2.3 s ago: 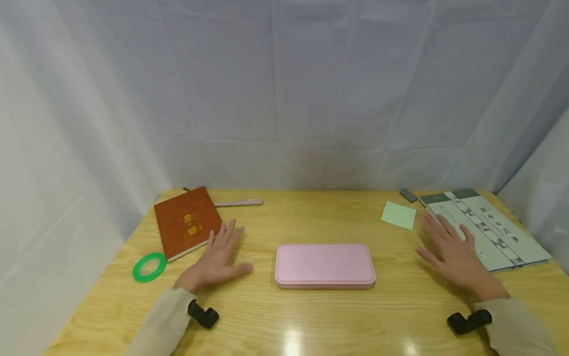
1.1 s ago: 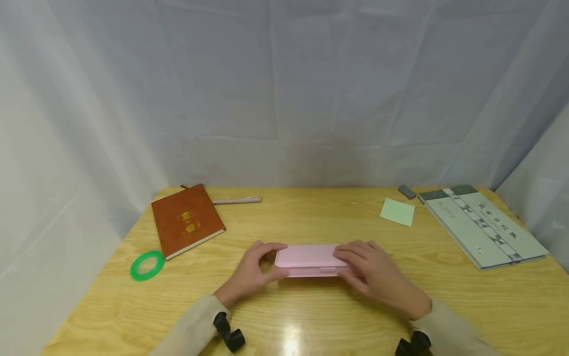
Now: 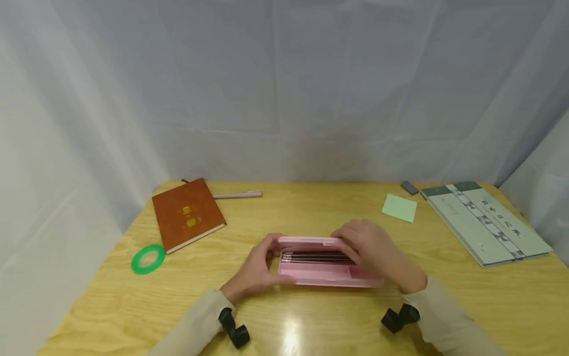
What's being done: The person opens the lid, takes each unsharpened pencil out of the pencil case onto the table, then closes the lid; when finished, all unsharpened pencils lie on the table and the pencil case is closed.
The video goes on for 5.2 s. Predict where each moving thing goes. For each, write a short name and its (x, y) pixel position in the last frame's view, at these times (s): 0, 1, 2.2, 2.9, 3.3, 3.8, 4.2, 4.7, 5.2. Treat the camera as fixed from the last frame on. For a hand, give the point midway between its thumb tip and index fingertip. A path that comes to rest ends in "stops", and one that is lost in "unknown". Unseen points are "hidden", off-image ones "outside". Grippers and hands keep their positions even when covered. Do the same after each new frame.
red pencil: hidden hidden (341, 255) (423, 264) stops
right hand: (323, 238) (317, 250) (336, 251) (410, 262) (352, 256) (323, 256) stops

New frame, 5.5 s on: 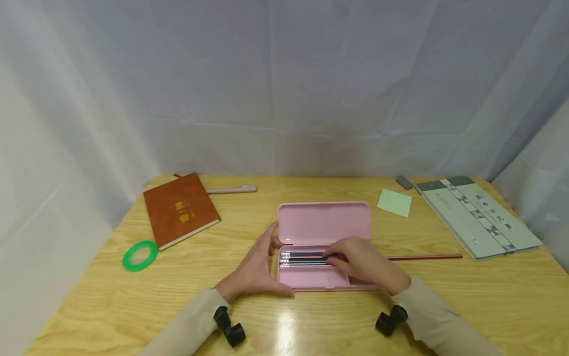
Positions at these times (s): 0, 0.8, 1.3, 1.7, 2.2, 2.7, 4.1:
dark blue pencil: hidden (381, 254) (429, 268) (421, 262) stops
dark blue pencil: hidden hidden hidden hidden (324, 255) (326, 254) (422, 265)
right hand: (315, 256) (374, 250) (419, 266) (374, 253) (326, 252) (330, 252) (341, 251)

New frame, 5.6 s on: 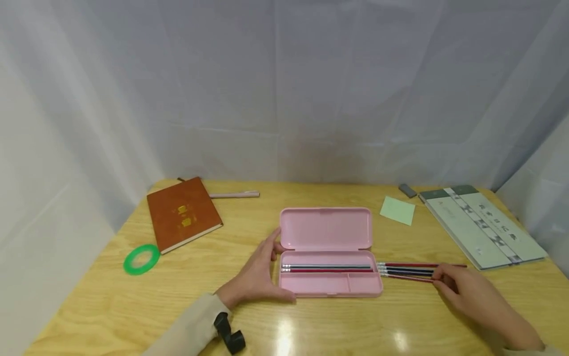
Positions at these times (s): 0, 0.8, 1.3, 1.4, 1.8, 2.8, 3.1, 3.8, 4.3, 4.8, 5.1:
green pencil: (326, 266) (325, 265) (344, 255) (367, 259) (431, 287) (427, 279) stops
dark blue pencil: hidden hidden hidden hidden (327, 268) (326, 267) (327, 265) (403, 270) (432, 290) (429, 283) (429, 283)
right hand: (418, 279) (330, 259) (346, 254) (367, 258) (428, 286) (343, 262) (332, 261) (408, 270) (436, 288) (376, 268) (340, 264)

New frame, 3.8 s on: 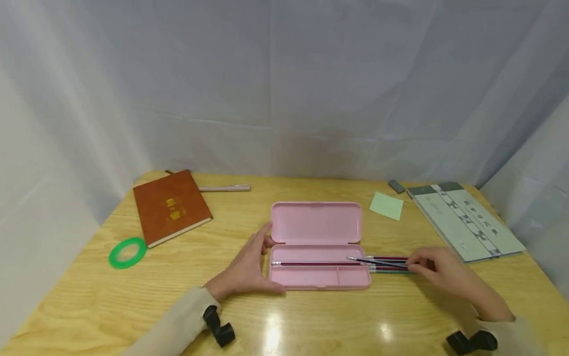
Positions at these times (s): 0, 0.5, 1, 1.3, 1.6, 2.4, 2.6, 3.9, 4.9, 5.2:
dark blue pencil: (390, 264) (417, 283) (415, 276) stops
red pencil: (317, 264) (317, 264) (317, 264) (317, 264) (317, 257) (431, 292) (422, 288) (416, 279) stops
silver-gray pencil: hidden hidden hidden hidden (316, 265) (316, 265) (316, 265) (318, 265) (430, 295) (422, 285)
right hand: (395, 264) (421, 281) (365, 262) (330, 259) (317, 254) (433, 290) (424, 287) (315, 265) (427, 292) (410, 283)

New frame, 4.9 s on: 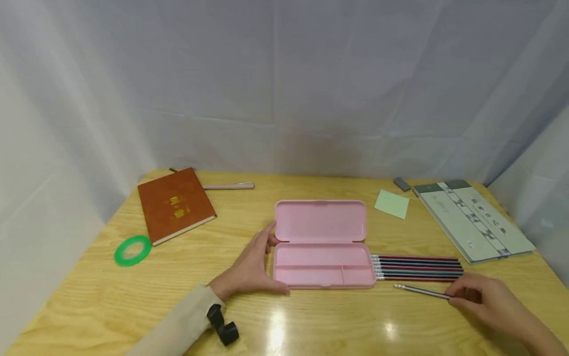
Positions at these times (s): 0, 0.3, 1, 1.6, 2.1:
pink pencil case: (323, 247) (323, 247) (323, 247) (322, 246) (325, 264)
silver-gray pencil: (437, 295) (427, 285) (422, 282) stops
right hand: (433, 292) (416, 283) (381, 274) (361, 210) (346, 259)

